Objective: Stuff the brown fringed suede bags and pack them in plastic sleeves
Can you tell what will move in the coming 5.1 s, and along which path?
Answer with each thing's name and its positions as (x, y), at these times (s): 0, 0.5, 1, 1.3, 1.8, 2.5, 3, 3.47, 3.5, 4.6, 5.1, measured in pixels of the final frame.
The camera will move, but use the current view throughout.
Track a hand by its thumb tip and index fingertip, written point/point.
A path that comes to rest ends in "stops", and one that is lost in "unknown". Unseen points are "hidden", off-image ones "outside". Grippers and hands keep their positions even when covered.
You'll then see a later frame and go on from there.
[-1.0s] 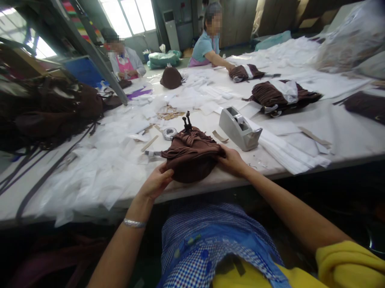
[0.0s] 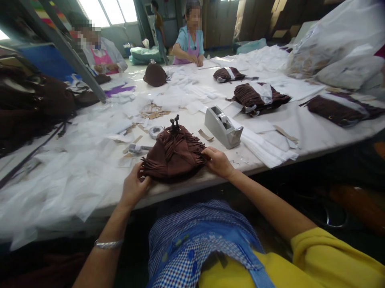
brown fringed suede bag: (175, 154) (173, 154) (169, 152) (163, 154) (162, 152) (167, 150) (170, 151) (170, 155) (170, 154) (175, 156) (176, 155)
left hand: (152, 174)/(147, 162) (167, 173)/(171, 157) (178, 186)/(186, 174) (160, 187)/(168, 180) (154, 138)/(159, 143) (149, 153)/(156, 159) (154, 158)/(157, 162) (147, 166)/(151, 168) (146, 164)/(152, 168) (174, 168)/(173, 154) (178, 170)/(183, 154)
right hand: (204, 158)/(201, 156) (194, 163)/(186, 156) (181, 171)/(164, 171) (161, 152)/(145, 147) (161, 162)/(147, 156) (160, 156)/(151, 145) (163, 156)/(150, 146) (162, 158)/(149, 147) (162, 159)/(149, 147) (189, 176)/(183, 165) (205, 145)/(199, 141)

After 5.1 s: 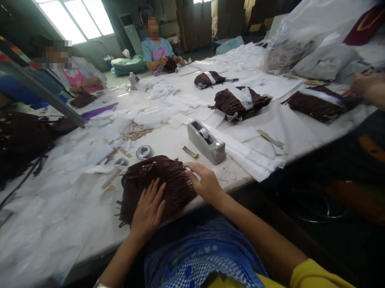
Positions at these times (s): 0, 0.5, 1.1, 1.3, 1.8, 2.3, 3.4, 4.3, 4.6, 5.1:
brown fringed suede bag: (156, 189) (155, 192) (157, 188) (157, 191) (148, 194) (153, 193) stops
left hand: (164, 201)/(165, 184) (164, 213)/(167, 193) (167, 205)/(170, 192) (168, 203)/(169, 189) (166, 205)/(166, 190) (132, 200)/(136, 195) (153, 228)/(161, 215) (148, 214)/(150, 204) (148, 224)/(160, 207) (153, 234)/(165, 216)
right hand: (186, 174)/(180, 168) (166, 165)/(168, 163) (179, 161)/(179, 151) (173, 161)/(167, 150) (154, 179)/(147, 172) (165, 203)/(163, 195) (184, 208)/(172, 210) (179, 192)/(180, 183) (188, 194)/(178, 186) (185, 198)/(172, 187)

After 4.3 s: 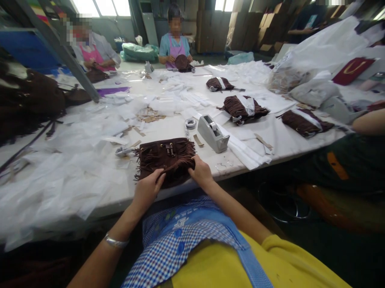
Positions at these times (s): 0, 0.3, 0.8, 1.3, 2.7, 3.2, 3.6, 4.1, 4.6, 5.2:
left hand: (164, 176)/(165, 170) (162, 183)/(174, 173) (165, 192)/(175, 181) (166, 176)/(169, 164) (144, 177)/(146, 170) (150, 173)/(145, 167) (141, 181)/(142, 165) (148, 190)/(162, 173) (166, 164)/(168, 158) (162, 163)/(163, 161)
right hand: (188, 166)/(190, 160) (195, 169)/(188, 162) (195, 168)/(187, 159) (179, 179)/(177, 164) (175, 165)/(174, 162) (172, 154)/(174, 157) (186, 169)/(174, 168) (209, 167)/(195, 160) (173, 189)/(165, 173) (184, 158)/(181, 164)

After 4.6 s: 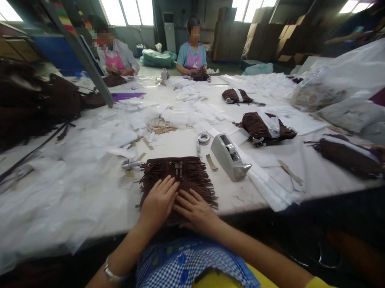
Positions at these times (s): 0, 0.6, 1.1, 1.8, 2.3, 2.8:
brown fringed suede bag: (177, 186) (175, 196) (175, 197) (176, 195) (176, 194) (175, 192)
left hand: (173, 194)/(176, 185) (169, 195)/(170, 190) (180, 175)/(174, 176) (178, 179)/(182, 182) (179, 176)/(183, 182) (178, 183)/(181, 190)
right hand: (178, 227)/(170, 205) (195, 192)/(192, 198) (187, 175)/(185, 173) (179, 180)/(170, 174) (178, 178)/(170, 176) (176, 175)/(170, 177)

